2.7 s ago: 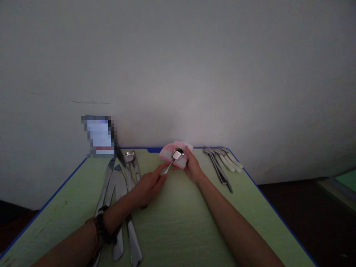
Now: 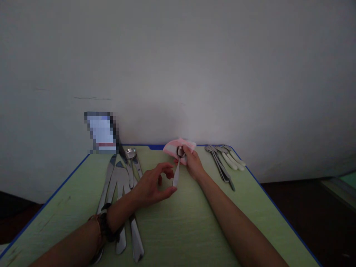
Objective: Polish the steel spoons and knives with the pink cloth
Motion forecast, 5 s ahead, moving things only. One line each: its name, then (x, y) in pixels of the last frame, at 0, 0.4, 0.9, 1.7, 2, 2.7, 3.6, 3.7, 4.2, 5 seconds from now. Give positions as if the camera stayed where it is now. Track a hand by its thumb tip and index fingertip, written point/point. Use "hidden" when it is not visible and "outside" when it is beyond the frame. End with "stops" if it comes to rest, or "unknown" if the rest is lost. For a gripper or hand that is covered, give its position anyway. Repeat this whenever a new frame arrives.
pink and white striped cloth: (179, 150) (179, 150) (180, 150) (181, 149) (184, 146) (186, 145) (178, 149) stops
left hand: (173, 186)/(173, 167) (172, 183)/(175, 166) (171, 183)/(178, 173) (170, 175)/(175, 169) (171, 177)/(175, 171) (172, 174)/(175, 169) (172, 179)/(177, 179) (173, 181)/(176, 182) (171, 184)/(168, 182) (171, 174)/(175, 170)
right hand: (183, 145)/(179, 149) (183, 145)/(178, 148) (186, 143)/(179, 147) (194, 142)/(184, 141) (198, 142)/(188, 140) (199, 143)/(187, 141) (184, 144)/(179, 146) (182, 145)/(178, 147) stops

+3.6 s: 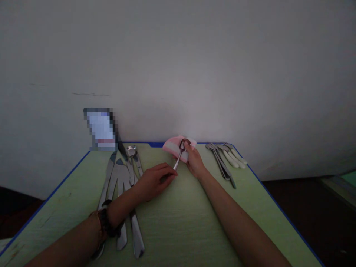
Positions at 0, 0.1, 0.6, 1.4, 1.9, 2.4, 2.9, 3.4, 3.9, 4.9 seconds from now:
left hand: (173, 176)/(177, 176) (174, 178)/(177, 179) (172, 181)/(169, 180) (171, 171)/(176, 167) (171, 172)/(165, 178) (172, 172)/(165, 182) (171, 172)/(166, 183) (169, 169)/(166, 179) (168, 168)/(172, 164) (163, 161)/(163, 154)
right hand: (185, 141)/(180, 143) (183, 143)/(179, 144) (181, 144)/(177, 147) (182, 144)/(179, 146) (181, 145)/(180, 147) (196, 138)/(186, 137) (197, 138)/(183, 137) (200, 139)/(186, 136) (199, 139)/(186, 136) (197, 139)/(184, 137)

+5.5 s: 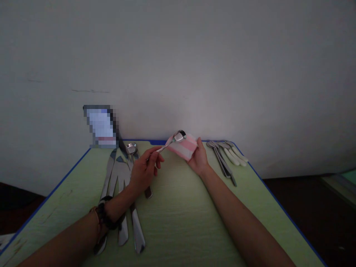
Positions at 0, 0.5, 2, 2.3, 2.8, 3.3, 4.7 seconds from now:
small steel spoon: (167, 145) (174, 150) (171, 154) (169, 146) (173, 159) stops
pink and white striped cloth: (182, 146) (180, 147) (178, 147) (173, 153) (173, 157) stops
left hand: (158, 152)/(162, 148) (164, 162)/(171, 151) (166, 161)/(168, 157) (162, 157)/(165, 146) (166, 168)/(172, 159) (166, 167)/(171, 159) (166, 166)/(170, 159)
right hand: (197, 137)/(185, 135) (193, 136)/(181, 137) (187, 139)/(182, 140) (178, 143)/(175, 146) (191, 138)/(181, 145) (192, 137)/(185, 144) (198, 136)/(185, 137)

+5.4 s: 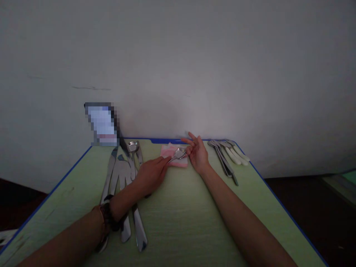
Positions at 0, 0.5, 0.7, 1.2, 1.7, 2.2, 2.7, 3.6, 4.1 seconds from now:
right hand: (198, 135)/(188, 133) (199, 135)/(188, 133) (198, 134)/(186, 133) (197, 134)/(184, 133) (196, 134)/(184, 134) (196, 134)/(183, 135) (193, 136)/(182, 136) (192, 136)/(180, 138) (192, 136)/(180, 138)

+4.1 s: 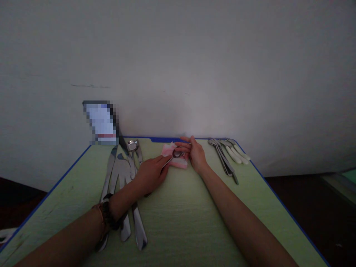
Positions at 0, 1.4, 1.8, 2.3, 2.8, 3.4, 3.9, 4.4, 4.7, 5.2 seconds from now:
small steel spoon: (171, 159) (170, 159) (166, 151) (169, 152) (168, 152) (169, 156) (169, 156) (169, 157) (169, 157) (171, 155)
pink and white striped cloth: (175, 156) (175, 155) (172, 157) (173, 157) (174, 149) (173, 150) (172, 152) (172, 152) (172, 152) (178, 146)
left hand: (168, 165)/(172, 157) (167, 164)/(171, 157) (162, 154)/(166, 152) (165, 156)/(165, 158) (166, 157)/(167, 159) (167, 163)/(167, 162) (168, 163)/(165, 166) stops
right hand: (191, 135)/(180, 137) (178, 146)/(175, 144) (174, 145)/(173, 144) (175, 148)/(177, 148) (178, 143)/(178, 141) (177, 146)/(176, 144) (175, 147)/(174, 146) (175, 147)/(174, 146) (175, 147)/(174, 146) (180, 142)/(179, 142)

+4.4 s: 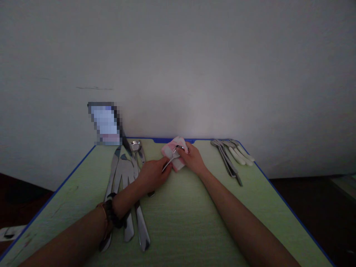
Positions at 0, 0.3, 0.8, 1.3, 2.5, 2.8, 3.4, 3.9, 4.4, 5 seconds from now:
pink and white striped cloth: (175, 153) (175, 153) (180, 147) (183, 147) (181, 148) stops

